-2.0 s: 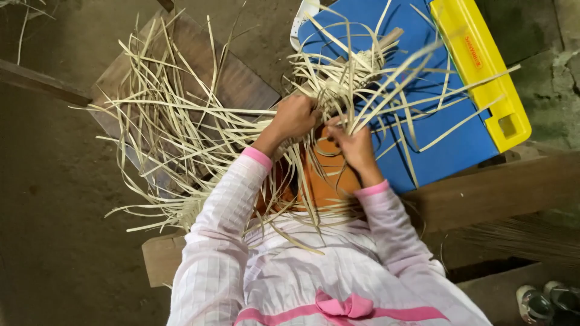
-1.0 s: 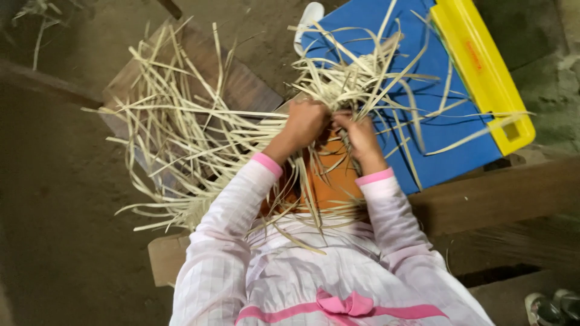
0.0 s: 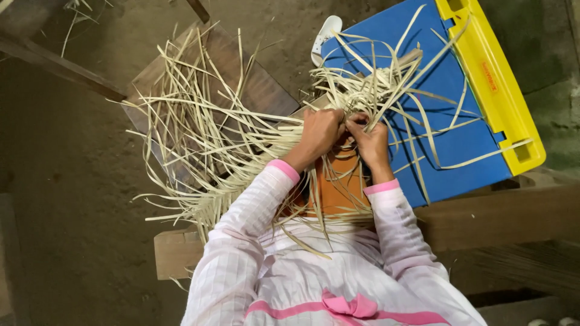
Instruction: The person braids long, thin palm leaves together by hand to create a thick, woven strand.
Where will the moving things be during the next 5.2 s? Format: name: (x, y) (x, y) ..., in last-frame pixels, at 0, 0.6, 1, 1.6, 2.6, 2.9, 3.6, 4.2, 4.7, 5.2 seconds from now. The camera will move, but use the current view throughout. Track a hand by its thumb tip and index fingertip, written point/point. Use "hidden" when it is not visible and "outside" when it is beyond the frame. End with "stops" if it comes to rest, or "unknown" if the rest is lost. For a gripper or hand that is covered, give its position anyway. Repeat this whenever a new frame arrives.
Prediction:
braided palm leaf strand: (292, 145) (289, 144) (289, 145) (290, 142) (319, 149) (313, 144) (316, 141) (307, 142) (289, 149) (288, 149)
left hand: (344, 127)/(338, 128) (344, 126)/(342, 130) (343, 125)/(341, 124) (369, 99)/(368, 99) (326, 33)/(322, 48) (335, 115)/(326, 123) (344, 117)/(343, 115) (323, 116)/(326, 115) (335, 120)/(333, 118) (238, 100)/(246, 105)
right hand: (349, 120)/(351, 115) (346, 140)/(350, 135) (348, 136)/(349, 137) (376, 154)/(373, 148) (515, 240)/(569, 261) (452, 253)/(454, 241) (425, 264)/(430, 249) (383, 183)/(358, 178) (339, 121)/(338, 115) (337, 125)/(334, 123)

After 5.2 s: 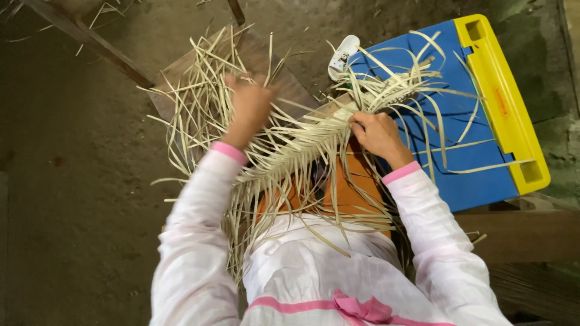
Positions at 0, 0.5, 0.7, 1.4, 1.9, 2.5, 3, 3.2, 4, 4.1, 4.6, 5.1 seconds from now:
braided palm leaf strand: (304, 145) (315, 138) (319, 135) (322, 135) (320, 135) (319, 132) (314, 133) (313, 133) (308, 137) (308, 136) (311, 130) (306, 136)
left hand: (264, 93)/(270, 99) (308, 100)/(308, 103) (352, 109)/(353, 108) (324, 84)/(316, 88) (361, 129)/(366, 130) (363, 112)/(369, 109) (193, 107)/(191, 98) (302, 113)/(303, 107) (362, 116)/(359, 116) (362, 116)/(358, 115) (300, 122)/(302, 118) (292, 107)/(292, 106)
right hand: (352, 126)/(350, 125) (381, 127)/(382, 123) (378, 130)/(377, 123) (369, 121)/(368, 121) (370, 123)/(375, 126) (389, 126)/(394, 105) (363, 114)/(362, 107) (359, 114)/(359, 110) (361, 115)/(363, 115) (361, 117)/(363, 116) (360, 120)/(360, 118) (359, 116)/(362, 109)

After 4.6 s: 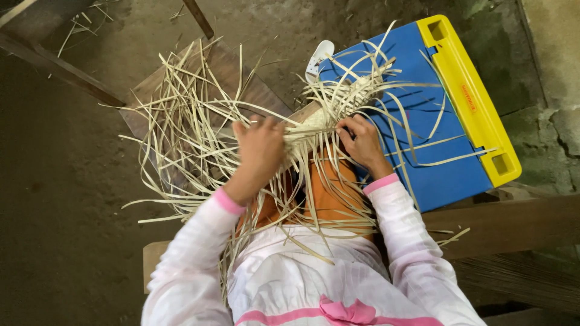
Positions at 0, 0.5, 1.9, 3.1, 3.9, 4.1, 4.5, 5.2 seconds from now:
left hand: (278, 138)/(280, 134) (269, 124)/(268, 123) (311, 120)/(311, 125) (314, 122)/(311, 126) (318, 123)/(316, 128) stops
right hand: (338, 131)/(338, 129) (337, 127)/(339, 121) (316, 112)/(322, 109) (348, 118)/(352, 118) (320, 132)/(320, 129) (326, 127)/(324, 127) (341, 106)/(343, 107) (330, 134)/(330, 132)

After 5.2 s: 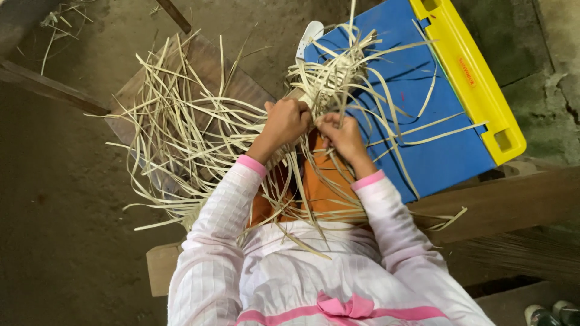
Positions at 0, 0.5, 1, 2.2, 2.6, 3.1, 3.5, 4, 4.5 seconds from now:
right hand: (318, 123)/(318, 121) (332, 104)/(335, 101) (316, 122)/(315, 123) (319, 108)/(319, 105) (323, 108)/(324, 107) (330, 109)/(335, 107) (316, 121)/(314, 120) (322, 109)/(321, 113) (320, 108)/(319, 102)

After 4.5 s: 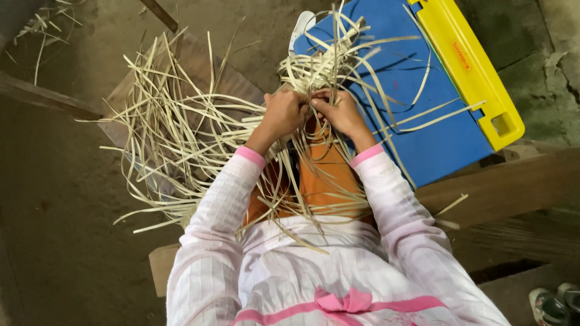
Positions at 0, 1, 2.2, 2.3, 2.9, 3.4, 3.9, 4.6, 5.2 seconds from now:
left hand: (307, 111)/(306, 114) (305, 112)/(302, 116) (308, 113)/(307, 116) (309, 114)/(307, 115) (308, 111)/(307, 114) (310, 107)/(304, 108) (311, 94)/(310, 93) (305, 104)/(302, 103) (319, 93)/(319, 82)
right hand: (313, 104)/(312, 97) (315, 102)/(317, 100) (316, 98)/(318, 102) (319, 91)/(321, 96) (315, 105)/(312, 110) (322, 101)/(320, 94) (316, 100)/(316, 93) (314, 101)/(314, 91) (306, 100)/(310, 105)

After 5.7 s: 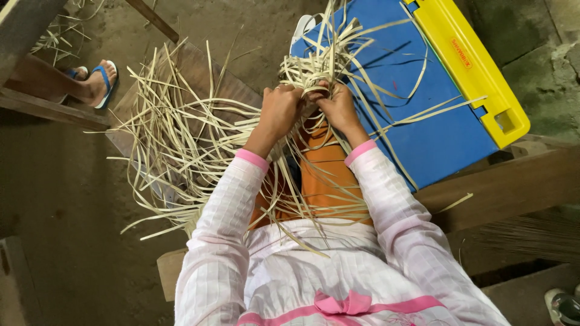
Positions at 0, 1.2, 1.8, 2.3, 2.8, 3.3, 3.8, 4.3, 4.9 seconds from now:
braided palm leaf strand: (283, 136) (283, 136) (288, 138) (291, 142) (305, 132) (307, 134) (310, 141) (311, 146) (303, 144)
left hand: (304, 104)/(300, 105) (308, 112)/(304, 109) (306, 52)/(312, 56) (238, 17)/(229, 22) (315, 96)/(316, 88) (319, 93)/(322, 90) (335, 103)/(338, 101) (336, 112)/(340, 111) (310, 107)/(312, 102)
right hand: (307, 94)/(311, 94) (312, 122)/(314, 122) (401, 183)/(393, 168) (532, 209)/outside (337, 135)/(336, 135) (309, 127)/(307, 136) (315, 131)/(308, 141) (312, 138)/(305, 146) (326, 159)/(331, 154)

